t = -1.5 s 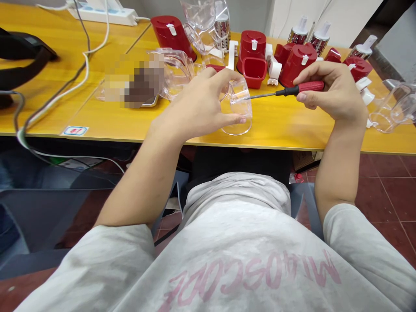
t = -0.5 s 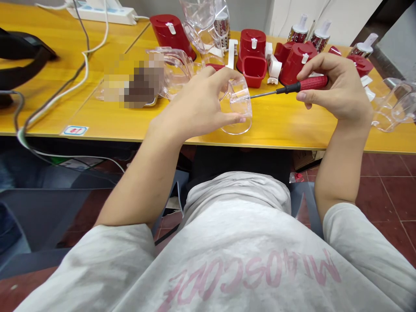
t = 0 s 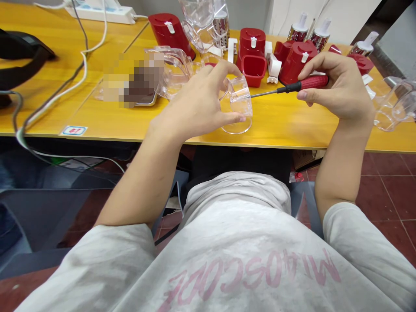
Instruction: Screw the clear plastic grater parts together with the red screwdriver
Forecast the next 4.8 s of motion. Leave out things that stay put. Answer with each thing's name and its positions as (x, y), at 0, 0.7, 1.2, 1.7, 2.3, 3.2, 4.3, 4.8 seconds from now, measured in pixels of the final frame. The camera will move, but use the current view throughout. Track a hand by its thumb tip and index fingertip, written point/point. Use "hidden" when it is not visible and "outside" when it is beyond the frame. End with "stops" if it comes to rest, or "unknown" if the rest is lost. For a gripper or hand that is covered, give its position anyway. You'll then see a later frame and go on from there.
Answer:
red-handled screwdriver: (292, 88) (299, 75) (291, 80) (277, 85) (278, 78) (277, 75) hidden (353, 86)
clear plastic grater body: (237, 104) (231, 104) (228, 110) (228, 110) (229, 107) (228, 106) (240, 130) (239, 124)
left hand: (248, 120)/(247, 80) (242, 124)/(244, 85) (238, 112)/(245, 95) (241, 113)/(245, 91) (244, 114)/(240, 85) (245, 110)/(233, 93) (225, 143)/(250, 105) (226, 147)/(256, 98)
right hand: (288, 96)/(299, 82) (314, 58)/(312, 72) (289, 63)/(302, 74) (275, 81)/(289, 77) (276, 72)/(288, 78) (285, 70)/(290, 71) unknown

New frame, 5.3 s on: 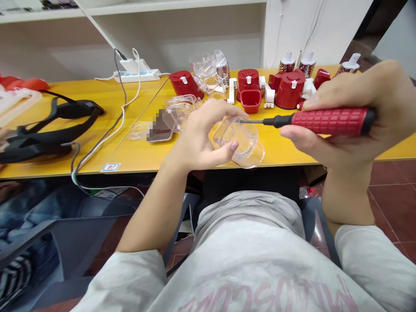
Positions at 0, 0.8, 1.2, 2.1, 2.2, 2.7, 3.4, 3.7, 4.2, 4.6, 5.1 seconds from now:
red-handled screwdriver: (307, 107) (284, 99) (283, 96) (263, 113) (260, 112) (266, 107) (268, 111) (266, 112) (267, 116) (271, 110) (267, 110)
clear plastic grater body: (238, 140) (236, 137) (237, 137) (226, 135) (225, 135) (227, 135) (229, 138) (228, 138) (230, 139) stops
left hand: (238, 155)/(249, 120) (242, 138)/(238, 119) (243, 130)/(239, 118) unknown

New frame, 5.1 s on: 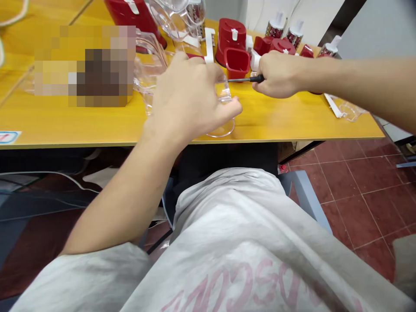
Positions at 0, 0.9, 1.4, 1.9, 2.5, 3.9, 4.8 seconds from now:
left hand: (241, 107)/(237, 100) (233, 104)/(219, 97) (235, 104)/(226, 92) (239, 103)/(225, 91) stops
right hand: (255, 94)/(266, 85) (259, 94)/(269, 87) (263, 87)/(270, 79) unknown

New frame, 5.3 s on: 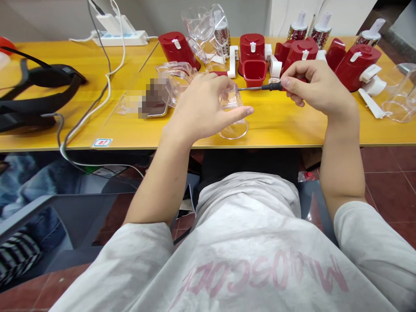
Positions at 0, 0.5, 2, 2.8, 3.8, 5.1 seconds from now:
red-handled screwdriver: (274, 87) (274, 85) (275, 86) (274, 82) (274, 75) (274, 78)
right hand: (269, 85)/(287, 91) (273, 93)/(284, 80) (270, 78)/(283, 84) (275, 89)/(286, 76) (276, 65)/(293, 56) (275, 79)/(281, 64)

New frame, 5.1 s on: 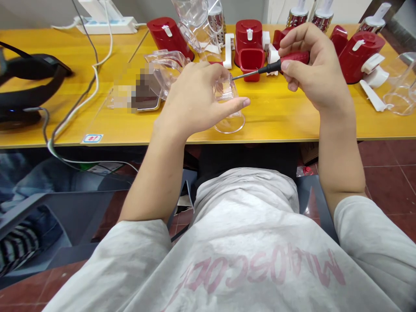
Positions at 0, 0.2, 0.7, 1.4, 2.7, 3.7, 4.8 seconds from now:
red-handled screwdriver: (272, 68) (273, 69) (273, 66) (273, 72) (271, 77) (273, 72) (271, 76)
left hand: (246, 102)/(243, 85) (247, 103)/(241, 85) (247, 102)/(240, 86) (249, 102)/(240, 87) (248, 105)/(245, 65) (247, 105)/(249, 68) (250, 106)/(250, 78)
right hand: (273, 68)/(279, 52) (274, 47)/(279, 54) (276, 66)/(286, 35) (272, 48)/(281, 59) (268, 89)/(275, 80) (243, 84)/(244, 58) (265, 86)/(273, 85)

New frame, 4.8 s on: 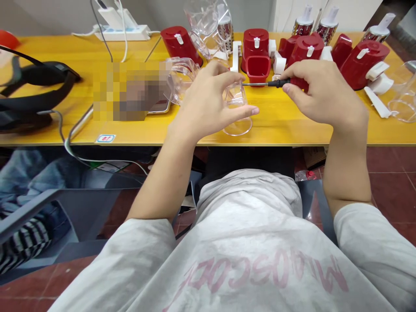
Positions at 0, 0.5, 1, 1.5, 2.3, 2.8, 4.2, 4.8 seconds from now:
red-handled screwdriver: (277, 83) (278, 83) (281, 78) (283, 77) (292, 61) (285, 73) (283, 66) (279, 68)
left hand: (256, 110)/(256, 84) (258, 112)/(253, 85) (253, 126)/(251, 89) (255, 124)/(253, 89) (255, 121)/(246, 91) (255, 118)/(245, 89) (255, 119)/(247, 89) (257, 116)/(247, 87)
right hand: (271, 92)/(279, 91) (268, 92)/(276, 87) (281, 84)/(280, 85) (285, 80)/(282, 79) (293, 66)/(299, 69) (275, 78)/(285, 80) (278, 64)/(284, 77) (276, 65)/(286, 80)

